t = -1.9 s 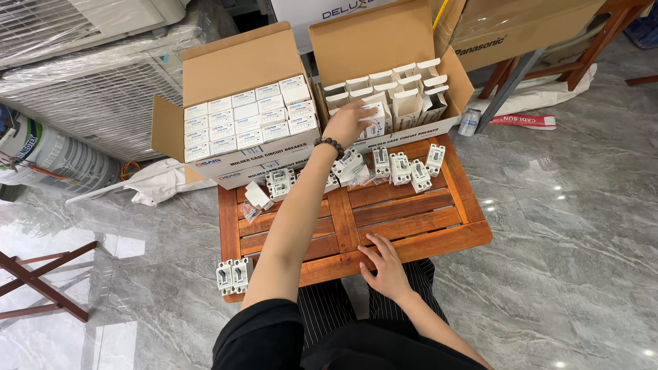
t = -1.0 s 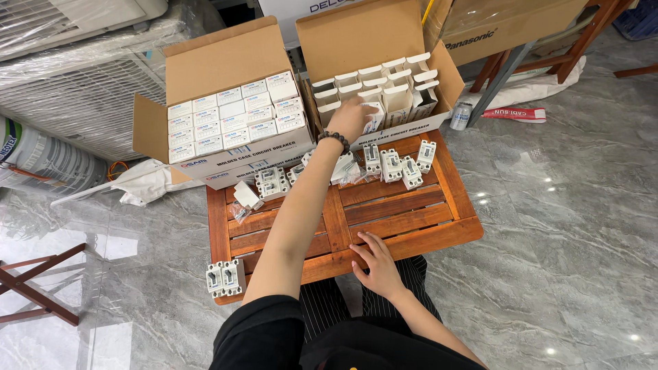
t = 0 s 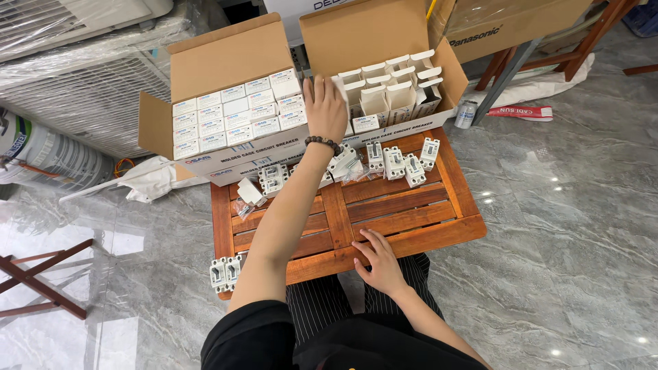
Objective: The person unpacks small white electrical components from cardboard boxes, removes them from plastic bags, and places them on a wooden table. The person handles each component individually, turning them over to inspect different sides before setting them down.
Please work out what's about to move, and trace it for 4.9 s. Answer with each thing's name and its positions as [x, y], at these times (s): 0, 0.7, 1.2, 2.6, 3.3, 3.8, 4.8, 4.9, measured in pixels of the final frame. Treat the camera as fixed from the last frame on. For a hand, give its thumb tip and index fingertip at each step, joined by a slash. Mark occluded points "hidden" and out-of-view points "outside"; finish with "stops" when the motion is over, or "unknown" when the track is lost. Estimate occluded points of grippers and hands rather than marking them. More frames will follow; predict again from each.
small white breaker box: [339, 99] [326, 196] [333, 191] [320, 202] stops
white circuit breaker: [250, 192] [250, 192] [250, 192] [270, 204] [320, 227] [330, 224] [333, 235] [332, 236]
left hand: [334, 97]/[331, 86] [312, 190]/[319, 180] [326, 193]/[331, 186] [287, 221]/[254, 191] [310, 239]/[291, 204] [314, 234]/[313, 218] [333, 256]/[313, 224] [337, 260]/[309, 224]
right hand: [357, 258]/[352, 244] [335, 221]/[353, 195] [335, 204]/[347, 185] [344, 231]/[343, 221] [326, 233]/[324, 212] [350, 217]/[342, 201] [345, 228]/[341, 206] [345, 229]/[336, 208]

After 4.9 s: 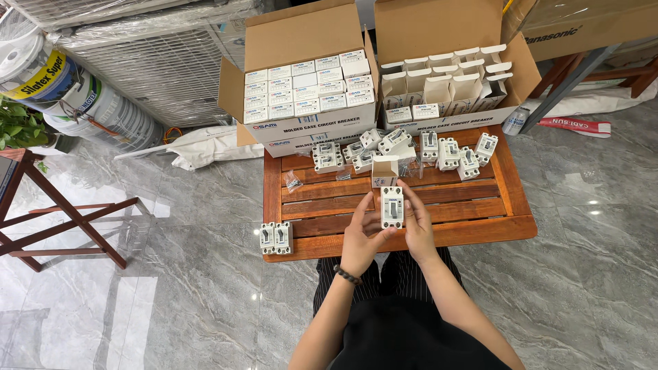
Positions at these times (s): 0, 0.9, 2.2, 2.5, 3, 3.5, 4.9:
left hand: [395, 229]/[369, 194] [398, 221]/[383, 185] [366, 196]/[392, 197] [367, 201]/[382, 190] [366, 209]/[376, 188] [376, 213]/[377, 196] [372, 212]/[372, 197]
right hand: [407, 201]/[399, 181] [405, 206]/[394, 186] [414, 202]/[399, 185] [422, 195]/[397, 192] [413, 203]/[407, 181] [420, 191]/[408, 181] [419, 199]/[411, 173]

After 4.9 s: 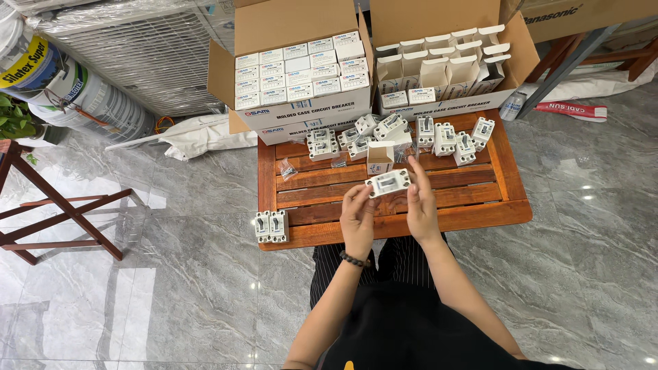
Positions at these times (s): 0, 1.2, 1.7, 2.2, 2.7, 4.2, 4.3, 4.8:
white circuit breaker: [388, 183] [386, 185] [377, 183] [385, 183] [387, 183] [360, 176] [357, 175] [358, 169]
left hand: [369, 199]/[369, 183] [368, 199]/[364, 183] [355, 194]/[346, 176] [366, 199]/[358, 180] [365, 200]/[358, 180] [350, 187]/[346, 182] [347, 186]/[345, 182] [346, 179]/[343, 173]
right hand: [416, 185]/[408, 159] [408, 190]/[404, 166] [398, 200]/[403, 174] [409, 190]/[409, 174] [407, 192]/[408, 174] [396, 169]/[399, 165] [389, 164]/[401, 156] [377, 167]/[383, 145]

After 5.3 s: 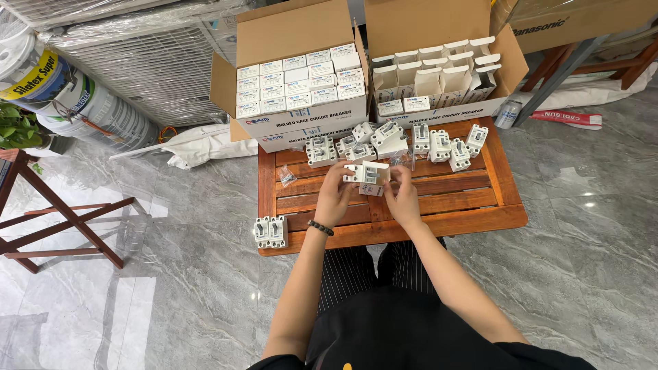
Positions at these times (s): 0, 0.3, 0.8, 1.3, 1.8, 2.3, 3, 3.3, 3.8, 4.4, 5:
small clear bag of screws: [400, 160] [400, 160] [400, 160] [400, 160] [400, 160] [400, 160] [414, 172] [397, 192] [379, 192] [386, 193] [385, 193]
left hand: [352, 181]/[352, 176] [354, 182]/[357, 175] [360, 182]/[365, 178] [359, 184]/[368, 178] [357, 194]/[367, 181] [359, 199]/[366, 180] [354, 205]/[356, 188] [371, 200]/[372, 183] [375, 198]/[371, 195] [384, 201]/[380, 201] [391, 200]/[386, 190]
right hand: [385, 179]/[392, 167] [384, 181]/[381, 170] [383, 184]/[381, 166] [384, 183]/[378, 165] [382, 182]/[377, 169] [402, 175]/[401, 167] [413, 174]/[411, 166] [399, 186]/[396, 170] [388, 206]/[392, 187] [391, 200]/[394, 189] [393, 202]/[398, 194]

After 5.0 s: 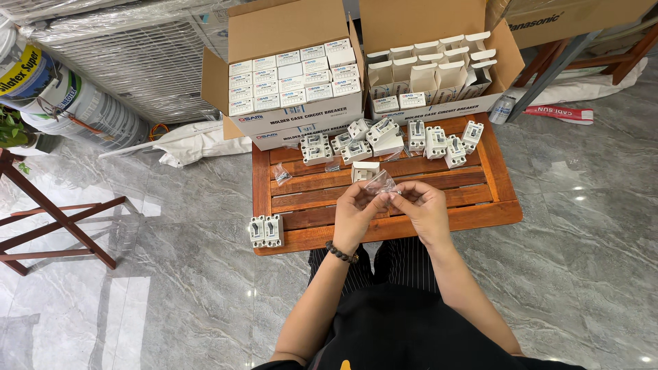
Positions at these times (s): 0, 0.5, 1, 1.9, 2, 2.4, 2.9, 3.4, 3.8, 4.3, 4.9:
small clear bag of screws: [381, 186] [381, 186] [392, 187] [391, 194] [390, 192] [381, 194] [376, 194] [361, 180] hidden hidden hidden
left hand: [387, 194]/[381, 184] [374, 186]/[377, 186] [389, 197]/[392, 192] [383, 196]/[382, 194] [382, 197]/[381, 194] [374, 192]/[373, 189] [379, 199]/[375, 184] [356, 180]/[355, 172] [365, 177]/[364, 176] [373, 180]/[372, 178] [374, 180]/[373, 176]
right hand: [389, 195]/[394, 188] [390, 194]/[394, 178] [393, 197]/[393, 178] [389, 199]/[390, 186] [387, 200]/[394, 181] [383, 199]/[385, 188] [381, 198]/[381, 185] [373, 185]/[374, 169] [376, 176]/[376, 164] stops

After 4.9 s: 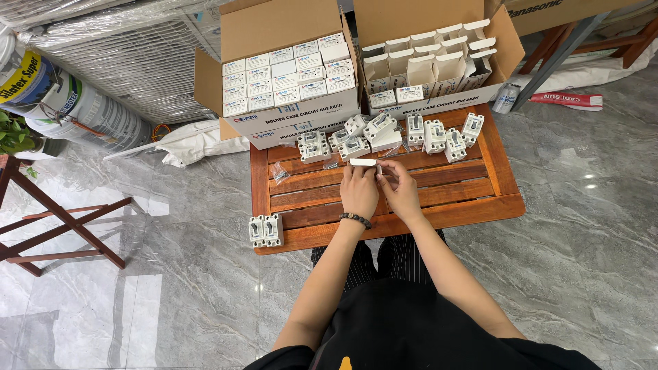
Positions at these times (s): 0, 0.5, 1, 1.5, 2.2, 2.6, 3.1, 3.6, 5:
small white breaker box: [367, 170] [362, 175] [364, 175] [366, 179] [367, 178] [367, 179] [369, 179] [414, 98] [436, 90]
left hand: [375, 176]/[373, 172] [347, 180]/[340, 166] [353, 175]/[346, 151] [357, 186]/[362, 171] [358, 184]/[363, 174] [361, 191]/[363, 180] [362, 189]/[362, 173] [406, 98]/[418, 73] [432, 96]/[438, 88]
right hand: [378, 173]/[379, 164] [371, 175]/[370, 166] [371, 175]/[380, 158] [375, 181]/[370, 163] [375, 179]/[371, 170] [374, 177]/[372, 171] [377, 177]/[394, 162] [375, 208]/[395, 180] [375, 215]/[394, 183]

